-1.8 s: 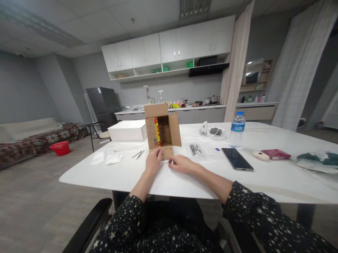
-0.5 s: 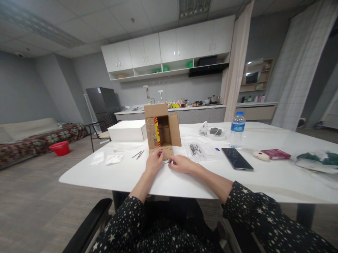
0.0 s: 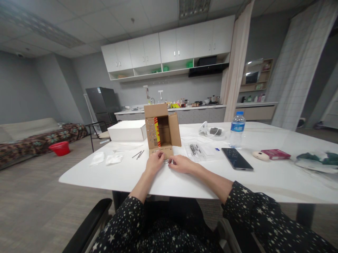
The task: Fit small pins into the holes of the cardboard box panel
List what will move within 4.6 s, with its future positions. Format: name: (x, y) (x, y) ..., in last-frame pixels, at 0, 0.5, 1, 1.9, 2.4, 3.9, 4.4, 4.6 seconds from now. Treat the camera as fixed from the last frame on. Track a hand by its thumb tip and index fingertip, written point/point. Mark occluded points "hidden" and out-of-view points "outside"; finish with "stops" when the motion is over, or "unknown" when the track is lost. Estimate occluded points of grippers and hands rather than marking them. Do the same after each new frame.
left hand: (164, 154)/(165, 156) (168, 158)/(169, 159) (169, 162)/(171, 162) (169, 162)/(172, 163) (168, 159)/(170, 160) (166, 155)/(167, 154) stops

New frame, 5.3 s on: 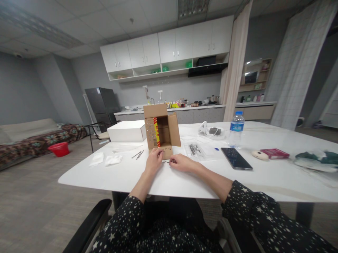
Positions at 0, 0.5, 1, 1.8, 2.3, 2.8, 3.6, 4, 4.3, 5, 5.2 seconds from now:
small thin metal pin: (162, 151) (159, 150) (157, 147) (155, 146) (156, 147) (156, 149) (157, 149) (157, 150) (157, 150) (157, 152) (157, 148)
left hand: (162, 152)/(164, 152) (159, 151)/(160, 150) (157, 148)/(159, 146) (156, 148)/(158, 146) (156, 149)/(158, 146) (157, 150)/(158, 147) (157, 150)/(157, 151) stops

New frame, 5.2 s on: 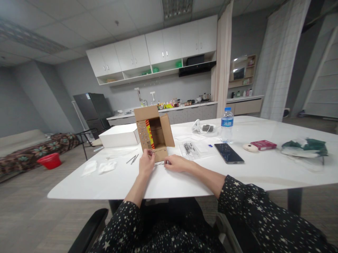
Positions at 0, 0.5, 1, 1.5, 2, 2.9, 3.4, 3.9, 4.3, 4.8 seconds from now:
small thin metal pin: (152, 151) (153, 151) hidden hidden hidden hidden hidden hidden hidden (158, 157)
left hand: (154, 154)/(153, 153) (154, 155)/(155, 151) (160, 160)/(159, 161) (162, 162)/(161, 164) (162, 163)/(162, 164) (160, 159)/(161, 160) (161, 160)/(160, 159) (161, 161)/(159, 162) (161, 160)/(160, 161) (160, 156)/(160, 157)

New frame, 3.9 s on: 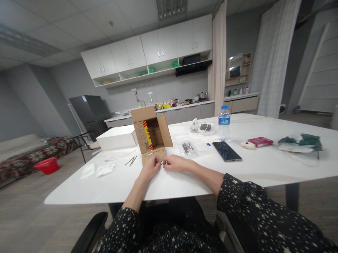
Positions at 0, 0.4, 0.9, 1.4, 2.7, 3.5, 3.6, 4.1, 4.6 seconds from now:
left hand: (160, 162)/(158, 163) (160, 161)/(159, 162) (158, 157)/(159, 158) (158, 156)/(159, 157) (160, 158)/(161, 159) (159, 158)/(161, 157) (160, 158)/(161, 157) (160, 159)/(161, 157) (161, 160)/(163, 159)

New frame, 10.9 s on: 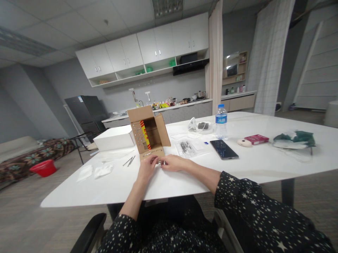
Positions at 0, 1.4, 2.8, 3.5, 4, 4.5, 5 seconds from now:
small thin metal pin: hidden (156, 156) (151, 153) (152, 154) (154, 150) stops
left hand: (157, 159)/(159, 158) (157, 156)/(159, 154) (153, 156)/(154, 155) (154, 156)/(156, 156) (155, 152)/(156, 150) stops

